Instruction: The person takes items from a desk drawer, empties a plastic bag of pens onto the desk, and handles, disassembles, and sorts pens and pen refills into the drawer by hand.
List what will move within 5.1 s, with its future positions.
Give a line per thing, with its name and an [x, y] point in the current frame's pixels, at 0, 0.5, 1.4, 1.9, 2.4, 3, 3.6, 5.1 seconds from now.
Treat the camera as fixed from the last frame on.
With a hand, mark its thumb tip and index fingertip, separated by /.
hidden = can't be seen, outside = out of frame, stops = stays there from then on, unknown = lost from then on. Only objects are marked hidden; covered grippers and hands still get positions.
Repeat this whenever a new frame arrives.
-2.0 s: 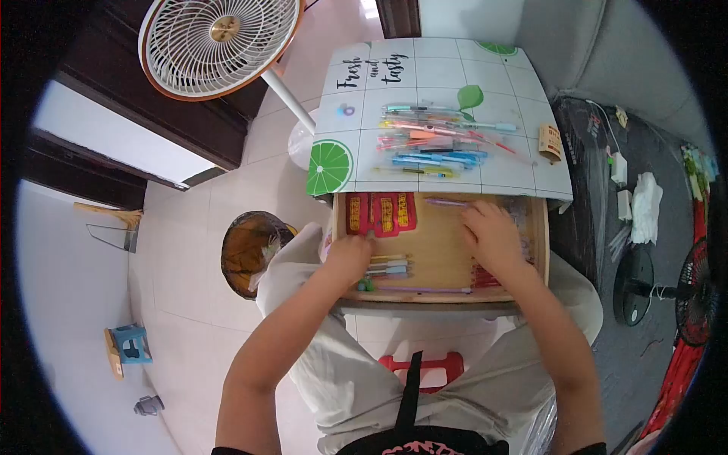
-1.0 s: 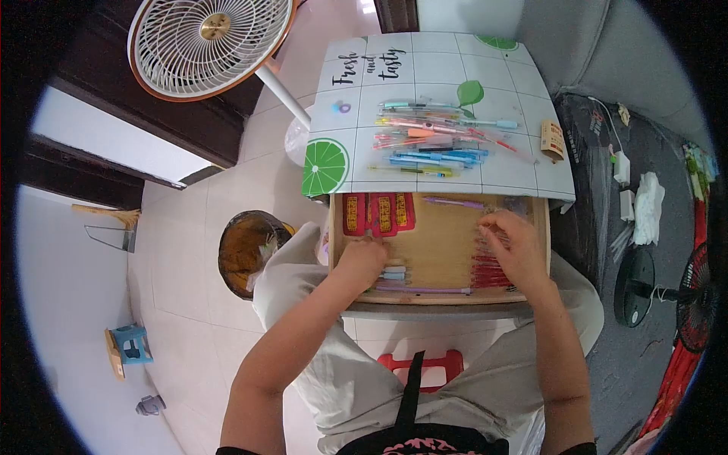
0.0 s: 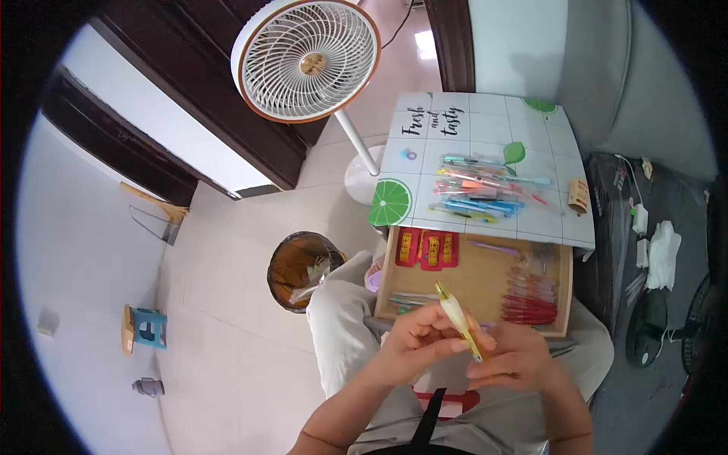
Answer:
yellow pen with white grip: [461, 324] [460, 327] [435, 267] [431, 281] [425, 279] stops
red pen with frosted grip: hidden hidden hidden hidden [423, 298] [454, 287] [490, 329] [528, 278]
left hand: [460, 347]/[473, 320] [460, 348]/[475, 325] [423, 274]/[431, 267] [427, 285]/[432, 283] [422, 301]/[422, 301] [450, 284]/[455, 277] [481, 336]/[489, 334] [509, 295]/[509, 278]
right hand: [474, 389]/[467, 372] [474, 392]/[469, 376] [504, 312]/[501, 297] [573, 255]/[565, 253] [564, 259]/[557, 257] [529, 289]/[525, 284] [495, 365]/[485, 347] [545, 289]/[540, 282]

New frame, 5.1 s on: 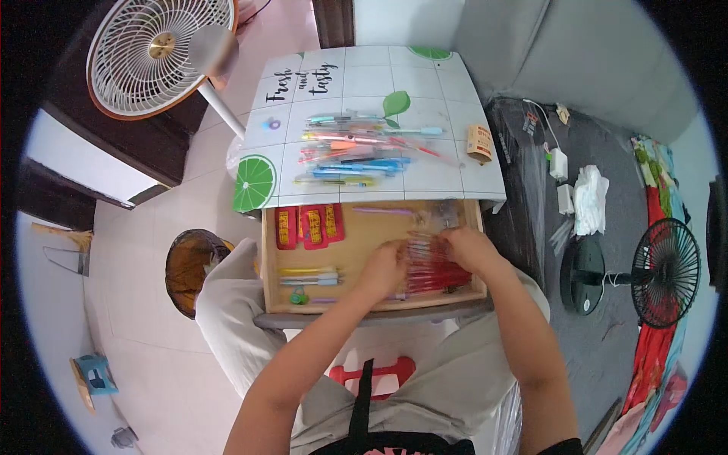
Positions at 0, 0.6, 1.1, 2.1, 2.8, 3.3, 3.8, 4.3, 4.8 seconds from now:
red pen with frosted grip: [429, 152] [429, 152] [427, 149] [377, 259] [361, 274] [364, 273] [359, 265] [352, 270] [358, 280]
left hand: [409, 263]/[406, 244] [407, 275]/[409, 251] [379, 268]/[383, 252] [337, 211]/[366, 211] [319, 214]/[330, 262] [321, 210]/[321, 241] [314, 206]/[324, 239] [324, 210]/[324, 247] [324, 219]/[323, 255]
right hand: [453, 249]/[446, 242] [444, 244]/[440, 230] [435, 161]/[437, 150] [398, 272]/[369, 273] [380, 289]/[364, 283] [390, 280]/[361, 280] [386, 272]/[364, 282] [369, 283]/[356, 284] [376, 288]/[359, 294]

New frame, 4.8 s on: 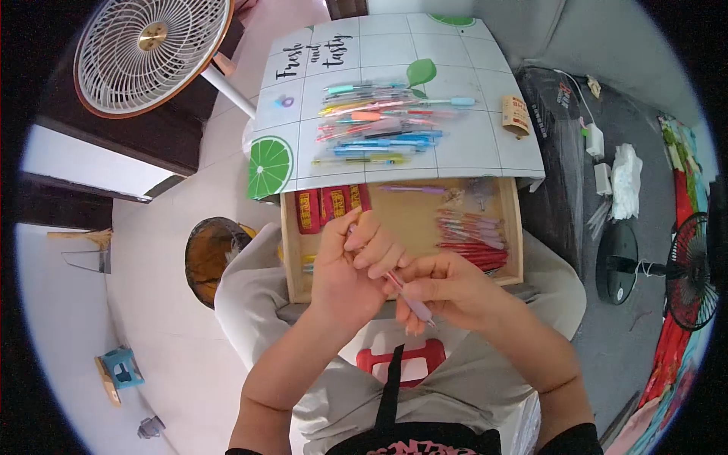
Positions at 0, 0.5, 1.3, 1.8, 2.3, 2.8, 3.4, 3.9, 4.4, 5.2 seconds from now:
red pen with frosted grip: [390, 274] [472, 219] [457, 225] hidden hidden hidden hidden hidden hidden hidden
yellow pen with grey grip: [362, 160] [362, 160] [362, 160] [370, 167] [400, 200] [399, 212] [356, 243] [340, 251] stops
left hand: [348, 205]/[349, 248] [399, 228]/[405, 218] [335, 172]/[337, 152] [357, 176]/[362, 160] [389, 192]/[378, 166] [387, 202]/[384, 169] [337, 249]/[340, 241] [319, 251]/[323, 248] [328, 257]/[327, 247] [318, 164]/[323, 161]
right hand: [411, 285]/[392, 290] [491, 221]/[489, 213] [469, 225]/[473, 218] [447, 201]/[448, 195] [447, 222]/[431, 219] [448, 244]/[412, 248] [389, 246]/[388, 239] [380, 256]/[364, 241] [373, 248]/[362, 229] [411, 166]/[407, 152]

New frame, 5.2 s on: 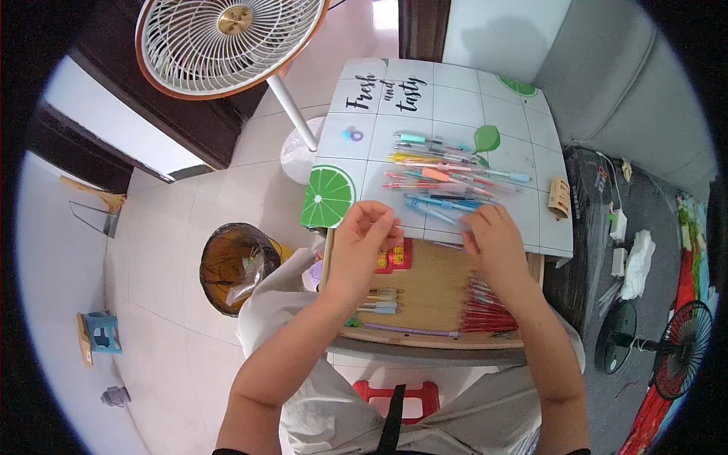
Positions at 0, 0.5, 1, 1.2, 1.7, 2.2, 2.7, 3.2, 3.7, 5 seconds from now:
pale blue pen with frosted grip: [438, 215] [426, 287] [425, 293] [414, 274] [393, 281] [373, 284] [380, 290] hidden hidden [367, 292]
small dark pencil lead case: hidden hidden hidden hidden hidden hidden hidden hidden [445, 200] [458, 285]
left hand: [391, 217]/[394, 214] [400, 233]/[424, 240] [399, 237]/[428, 242] [399, 237]/[412, 223] [366, 288]/[371, 277] [358, 288]/[366, 277] [368, 285]/[374, 278] [372, 286]/[376, 280] [409, 278]/[407, 268] [392, 232]/[395, 232]
right hand: [469, 234]/[469, 221] [451, 325]/[425, 319] [447, 331]/[415, 322] [434, 320]/[416, 303] [435, 292]/[428, 276] [395, 288]/[389, 277] [404, 295]/[394, 285] [481, 206]/[482, 197] [451, 207]/[451, 195] [461, 294]/[459, 284]

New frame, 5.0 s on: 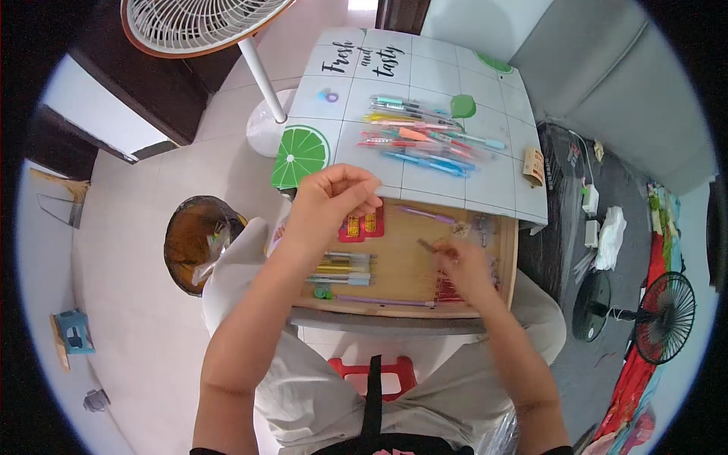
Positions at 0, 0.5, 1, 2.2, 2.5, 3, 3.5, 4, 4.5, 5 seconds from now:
small dark pencil lead case: [435, 249] [438, 213] [438, 212] [438, 212] [438, 212] [438, 212] [438, 212] [438, 212] hidden hidden
red pen with frosted grip and label: [398, 143] [398, 143] [407, 142] [439, 261] [439, 261] [482, 264] [468, 266] [467, 264] hidden hidden
bright blue mechanical pencil: [428, 163] [428, 163] [428, 163] [428, 163] [428, 163] [428, 163] [428, 163] [425, 163] [437, 164] [488, 222]
left hand: [374, 184]/[376, 185] [357, 168]/[360, 168] [354, 161]/[357, 162] [412, 205]/[430, 203] [412, 205]/[432, 201] [444, 264]/[449, 249] [427, 246]/[425, 238] [399, 204]/[404, 204] [390, 196]/[391, 189] [440, 247]/[440, 220]
right hand: [438, 258]/[435, 248] [450, 224]/[454, 214] [446, 154]/[443, 144] [467, 292]/[427, 284] [458, 295]/[423, 284] [486, 273]/[484, 266] [484, 281]/[483, 277] [462, 184]/[466, 176] [445, 200]/[450, 191] [476, 230]/[481, 214]

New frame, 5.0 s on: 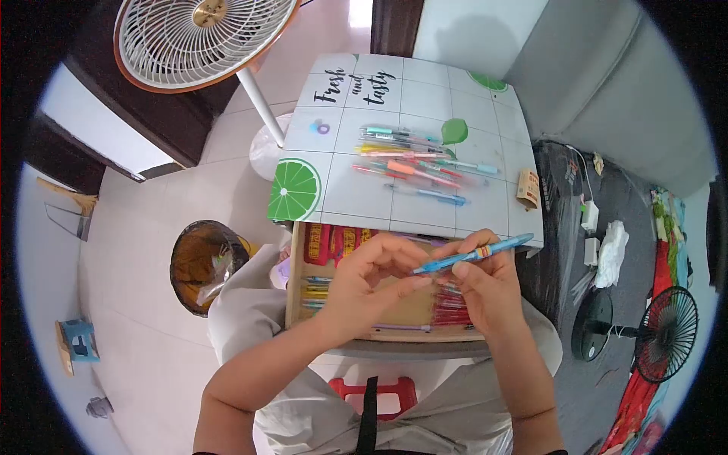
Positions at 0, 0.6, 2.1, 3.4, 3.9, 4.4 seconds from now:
bright blue mechanical pencil: [473, 254] [429, 256] [397, 266] [319, 312] stops
left hand: [419, 284]/[419, 258] [352, 220]/[369, 217] [318, 215]/[364, 268] [305, 208]/[319, 217] [319, 209]/[330, 217] [345, 209]/[352, 221]
right hand: [456, 266]/[462, 250] [470, 290]/[478, 268] [439, 300]/[447, 278] [355, 319]/[353, 310] [359, 322]/[351, 315] [454, 213]/[456, 201]

